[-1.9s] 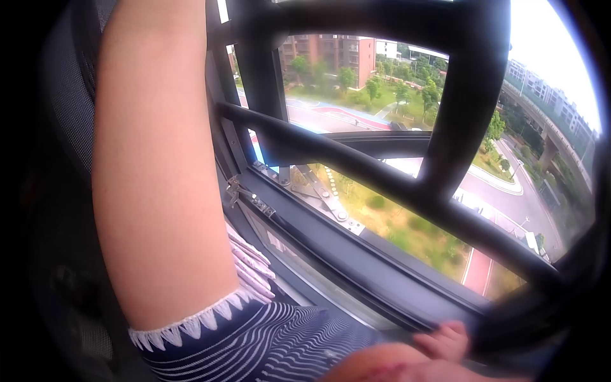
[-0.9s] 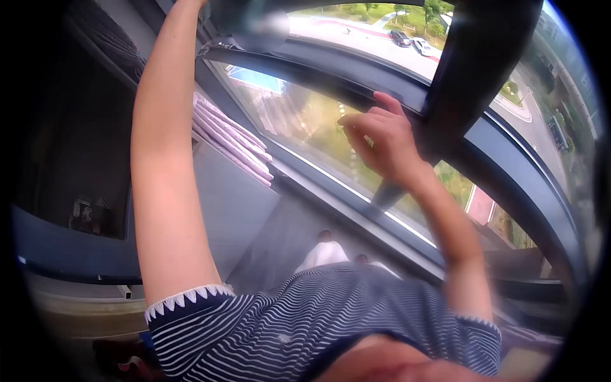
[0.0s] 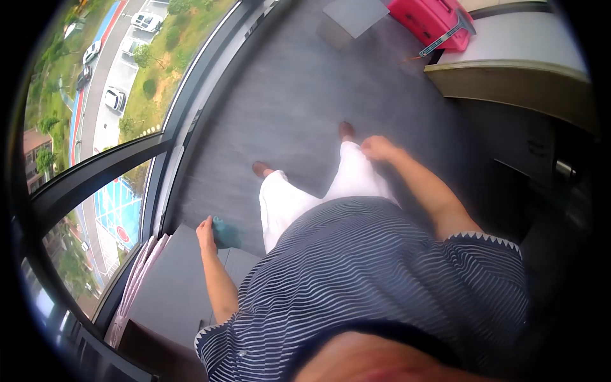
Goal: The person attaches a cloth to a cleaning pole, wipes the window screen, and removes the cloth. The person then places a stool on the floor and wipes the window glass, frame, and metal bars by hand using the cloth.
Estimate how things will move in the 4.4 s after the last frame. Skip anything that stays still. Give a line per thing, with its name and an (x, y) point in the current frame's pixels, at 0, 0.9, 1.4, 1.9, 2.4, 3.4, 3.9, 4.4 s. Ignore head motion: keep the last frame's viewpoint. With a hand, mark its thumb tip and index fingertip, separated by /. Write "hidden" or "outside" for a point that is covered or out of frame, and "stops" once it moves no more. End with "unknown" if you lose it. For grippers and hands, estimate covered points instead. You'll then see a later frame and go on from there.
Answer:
teal cleaning cloth: (224, 232) (359, 202) (381, 207) (370, 199) (386, 176) (227, 235) (124, 348) hidden
small gray stool: (353, 17) (353, 17) (354, 14) (275, 83) (212, 204) (172, 252) stops
left hand: (212, 216)/(216, 220) (361, 201)/(358, 204) (389, 201)/(391, 204) (371, 202)/(371, 203) (383, 183)/(386, 181) (228, 243)/(227, 240) (147, 373)/(145, 376) (129, 379)/(127, 380)
right hand: (366, 150)/(363, 149) (371, 38)/(373, 39) (363, 21)/(361, 24) (291, 71)/(295, 73) (206, 190)/(208, 185) (204, 207)/(199, 211) (111, 326)/(114, 320) unknown

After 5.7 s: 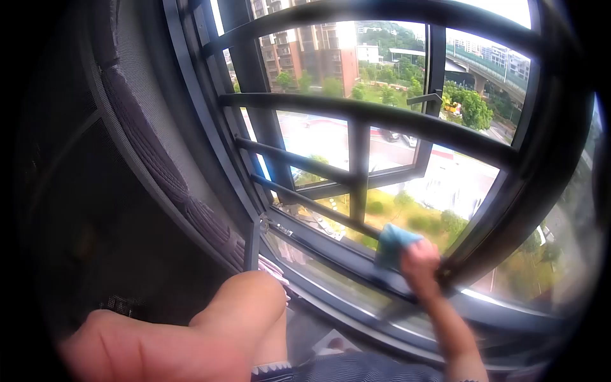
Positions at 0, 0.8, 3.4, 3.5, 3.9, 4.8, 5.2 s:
teal cleaning cloth: (393, 248) (411, 219) hidden outside outside (238, 3) (220, 22)
right hand: (401, 248)/(405, 242) (419, 193)/(420, 166) unknown

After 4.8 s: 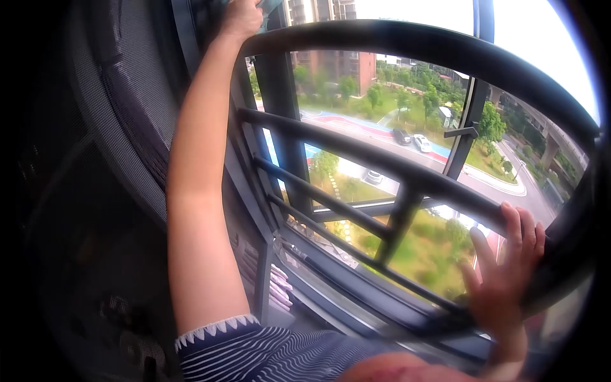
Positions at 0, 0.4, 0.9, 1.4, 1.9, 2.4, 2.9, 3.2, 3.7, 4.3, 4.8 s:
teal cleaning cloth: (267, 11) (247, 40) (290, 82) (309, 21) (314, 70) (305, 56) (304, 59) (302, 58) (303, 58) (305, 62) (279, 136)
left hand: (267, 0)/outside (261, 51)/(249, 41) (285, 63)/(280, 61) (296, 1)/outside (292, 27)/(271, 9) (277, 7)/outside (277, 9)/outside (275, 10)/outside (273, 4)/outside (278, 12)/outside (253, 73)/(257, 77)

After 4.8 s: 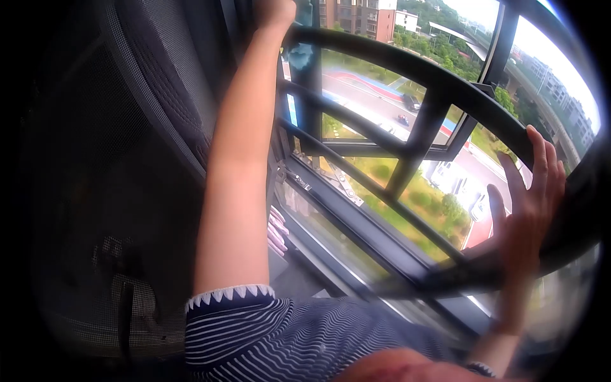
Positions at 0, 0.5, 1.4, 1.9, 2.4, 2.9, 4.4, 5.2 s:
teal cleaning cloth: (300, 46) (308, 124) (322, 121) (301, 143) (333, 147) (347, 148) (382, 152) (394, 159)
left hand: outside (288, 115)/(295, 113) (316, 103)/(309, 97) (299, 141)/(288, 140) (338, 143)/(337, 144) (347, 136)/(348, 139) (352, 186)/(347, 180) (351, 188)/(350, 179)
right hand: (505, 181)/(508, 159) (509, 176)/(510, 155) (523, 170)/(516, 147) (521, 179)/(519, 154) (512, 182)/(529, 152) (529, 179)/(532, 152) (377, 143)/(377, 147) (450, 159)/(452, 159)

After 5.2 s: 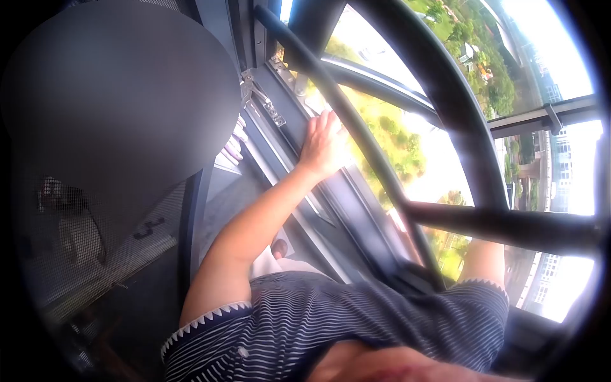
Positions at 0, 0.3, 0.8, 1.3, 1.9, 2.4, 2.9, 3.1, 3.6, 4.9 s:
teal cleaning cloth: (411, 118) (413, 122) (419, 128) (395, 111) (469, 115) (369, 220) (331, 88) (297, 45) (349, 130) (404, 157)
left hand: (347, 145)/(349, 130) (352, 144)/(352, 128) (347, 142)/(350, 129) (348, 142)/(347, 128) (326, 122)/(328, 112) (359, 178)/(377, 185) (329, 76)/(319, 64) (294, 30)/(286, 26) (354, 121)/(346, 108) (424, 144)/(426, 126)
right hand: (465, 143)/(466, 143) (415, 114)/(413, 114) (417, 122)/(419, 120) (422, 108)/(421, 109) (494, 111)/(487, 109) (368, 266)/(360, 238) (395, 214)/(414, 192) (398, 218)/(417, 196) (383, 217)/(402, 196) (387, 219)/(396, 201)

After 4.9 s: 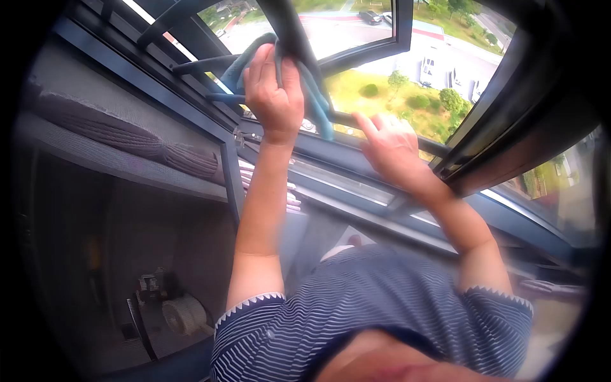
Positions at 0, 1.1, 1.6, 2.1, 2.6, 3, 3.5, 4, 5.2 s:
teal cleaning cloth: (286, 76) (232, 13) (365, 17) (163, 46) (240, 33) (464, 86) (275, 106) (248, 100) (285, 102)
left hand: (282, 57)/(274, 48) outside outside (141, 16)/(148, 19) outside (503, 1)/outside (262, 96)/(261, 92) (234, 86)/(233, 89) (272, 91)/(270, 94)

